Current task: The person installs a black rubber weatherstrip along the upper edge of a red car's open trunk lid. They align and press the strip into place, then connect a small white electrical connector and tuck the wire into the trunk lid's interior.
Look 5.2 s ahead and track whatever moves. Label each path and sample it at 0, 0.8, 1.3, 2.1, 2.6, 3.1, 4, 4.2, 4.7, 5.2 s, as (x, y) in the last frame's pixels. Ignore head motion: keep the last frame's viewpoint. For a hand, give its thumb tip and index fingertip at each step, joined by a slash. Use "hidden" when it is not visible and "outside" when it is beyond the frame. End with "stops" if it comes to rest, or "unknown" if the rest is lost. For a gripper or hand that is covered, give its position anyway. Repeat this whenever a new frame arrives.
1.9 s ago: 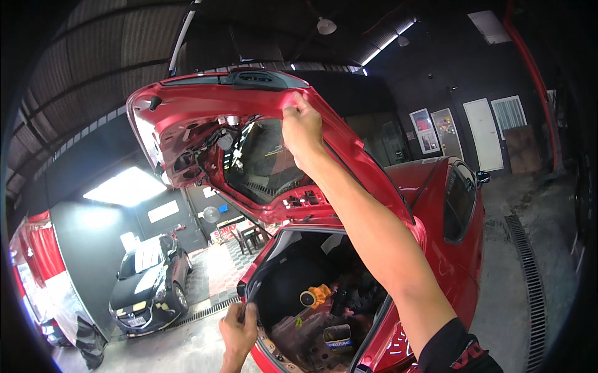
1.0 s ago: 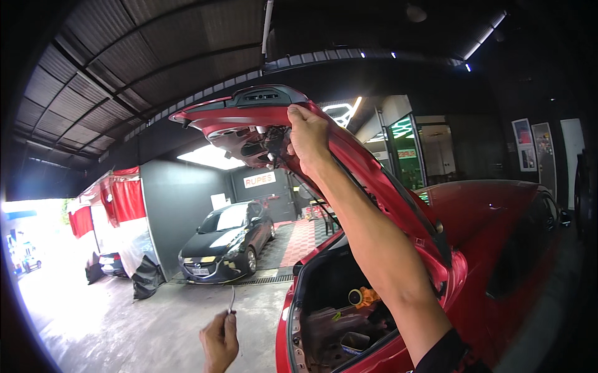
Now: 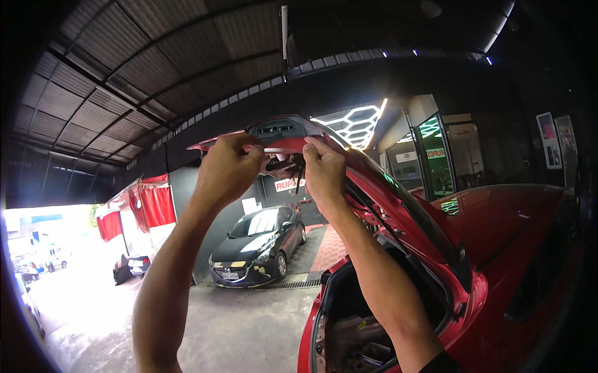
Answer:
red hatchback trunk lid: (313, 175) (312, 171) (310, 171) (308, 170) (306, 172) (301, 173) (302, 177) (302, 177) (305, 175) (307, 172)
metal trim pry tool: (257, 149) (311, 150) (311, 148) (311, 147) (314, 146) (315, 148) (310, 146) (309, 144) (315, 141) (325, 145)
left hand: (255, 149)/(256, 144) (314, 177)/(309, 155) (320, 174)/(308, 154) (316, 165)/(311, 155) (318, 166)/(317, 153) (321, 167)/(317, 149) (308, 163)/(311, 148) (307, 158)/(310, 146) (322, 144)/(317, 140) (334, 148)/(323, 141)
right hand: (306, 143)/(304, 139) (315, 148)/(307, 153) (314, 151)/(313, 149) (314, 155)/(313, 145) (317, 155)/(314, 147) (318, 153)/(309, 159) (311, 155)/(307, 153) (311, 152)/(305, 156) (332, 131)/(330, 130) (301, 122)/(297, 112)

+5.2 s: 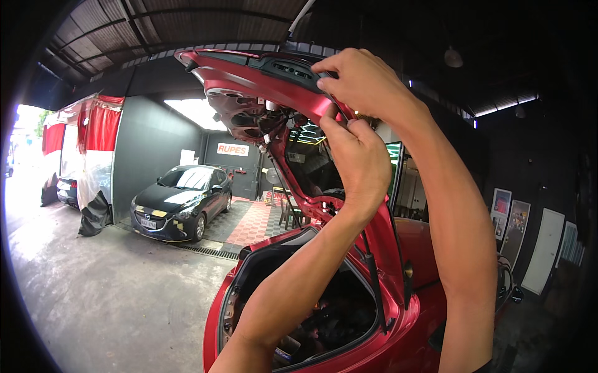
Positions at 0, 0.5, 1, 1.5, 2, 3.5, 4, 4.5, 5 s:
metal trim pry tool: (340, 112) (328, 99) (342, 112) (346, 125) (334, 180) (256, 71) (263, 70) (276, 69) (245, 82)
left hand: (353, 118)/(336, 107) (326, 107)/(333, 102) (353, 116)/(338, 104) (357, 128)/(341, 115) (335, 192)/(324, 163) (237, 112)/(245, 78) (257, 105)/(256, 92) (249, 84)/(258, 76) (224, 113)/(235, 85)
right hand: (325, 77)/(323, 67) (333, 61)/(332, 53) (323, 100)/(327, 78) (323, 93)/(323, 83) (323, 92)/(325, 88) (320, 91)/(318, 88) (319, 90)/(319, 87) (315, 92)/(313, 91) (319, 89)/(318, 86)

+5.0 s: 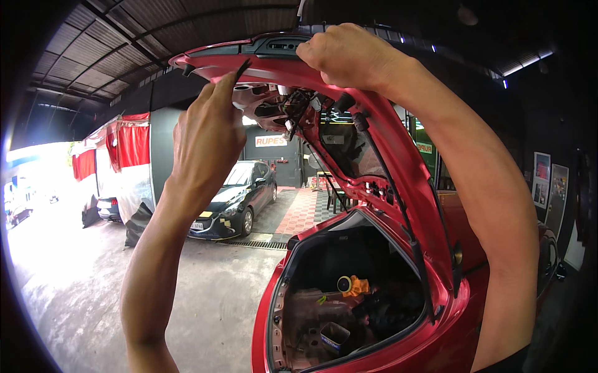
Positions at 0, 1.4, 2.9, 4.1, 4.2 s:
metal trim pry tool: (240, 72) (245, 68) (264, 42) (253, 44) (255, 42)
left hand: (226, 110)/(231, 78) (235, 93)/(236, 68) (234, 55)/(249, 43) (230, 62)/(243, 44) (231, 64)/(243, 46)

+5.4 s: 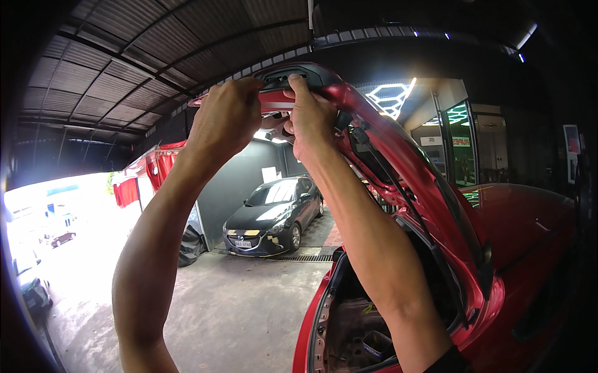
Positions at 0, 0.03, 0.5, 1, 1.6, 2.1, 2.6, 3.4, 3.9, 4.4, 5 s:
metal trim pry tool: (265, 83) (266, 83) (269, 83) (272, 81) (270, 80) (266, 87) (281, 80) stops
left hand: (253, 93)/(258, 86) (253, 92)/(258, 85) (257, 101)/(262, 91) (256, 102)/(260, 94) (254, 97)/(260, 85) (251, 94)/(254, 89) (266, 90)/(268, 87) (259, 92)/(272, 78) (264, 91)/(272, 79) (265, 96)/(273, 85) (265, 89)/(274, 74)
right hand: (293, 74)/(286, 92) (293, 74)/(286, 92) (292, 77)/(290, 92) (293, 77)/(289, 95) (300, 78)/(289, 104) (325, 80)/(303, 90) (326, 76)/(302, 89) (328, 81)/(308, 87) (325, 89)/(307, 86) (320, 81)/(307, 88) (324, 90)/(306, 93)

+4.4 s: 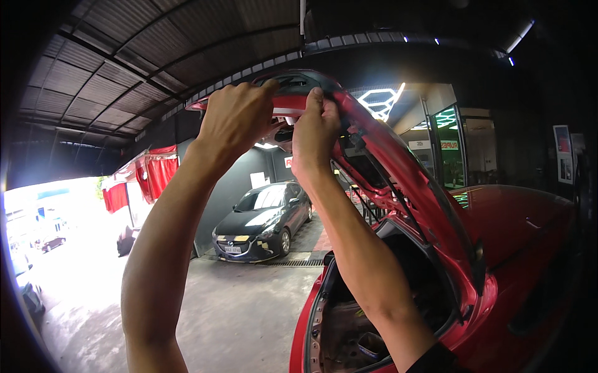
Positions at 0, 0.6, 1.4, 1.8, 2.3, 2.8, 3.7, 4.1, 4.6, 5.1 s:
metal trim pry tool: (282, 85) (281, 85) (290, 85) (298, 83) hidden hidden (272, 86) (282, 84) (273, 116) (289, 94)
left hand: (263, 102)/(271, 92) (265, 95)/(273, 80) (274, 93)/(272, 94) (279, 109)/(277, 99) (289, 96)/(281, 96) (295, 102)/(281, 102) (259, 101)/(263, 95) (266, 96)/(265, 93) (271, 126)/(269, 120) (284, 104)/(283, 112)
right hand: (318, 88)/(303, 95) (321, 97)/(303, 100) (315, 97)/(298, 102) (316, 99)/(298, 97) (314, 80)/(294, 98) (318, 85)/(296, 108) (323, 85)/(299, 105) (324, 85)/(299, 105) (324, 86)/(302, 108) (325, 98)/(303, 102)

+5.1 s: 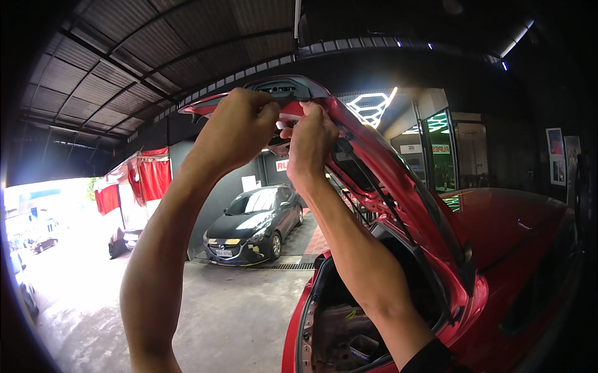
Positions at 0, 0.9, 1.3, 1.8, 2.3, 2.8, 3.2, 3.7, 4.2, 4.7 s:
red hatchback trunk lid: (342, 145) (338, 138) (338, 138) (288, 143) (329, 152) (302, 148) (301, 150) (295, 154) (285, 154) (335, 162)
metal trim pry tool: (278, 99) (295, 87) hidden hidden hidden hidden hidden hidden hidden hidden
left hand: (274, 108)/(272, 116) (280, 91)/(268, 95) (311, 77)/(302, 84) (346, 109)/(333, 108) (322, 90)/(314, 88) (376, 88)/(360, 92) (385, 92)/(358, 92) (382, 92)/(359, 92) (353, 89)/(330, 95) (311, 118)/(302, 114)
right hand: (314, 103)/(293, 107) (300, 104)/(284, 116) (297, 100)/(281, 104) (303, 107)/(296, 104) (301, 105)/(286, 106) (304, 101)/(297, 98) (311, 100)/(303, 101) (309, 100)/(300, 102) (296, 105)/(289, 105) (292, 100)/(286, 104)

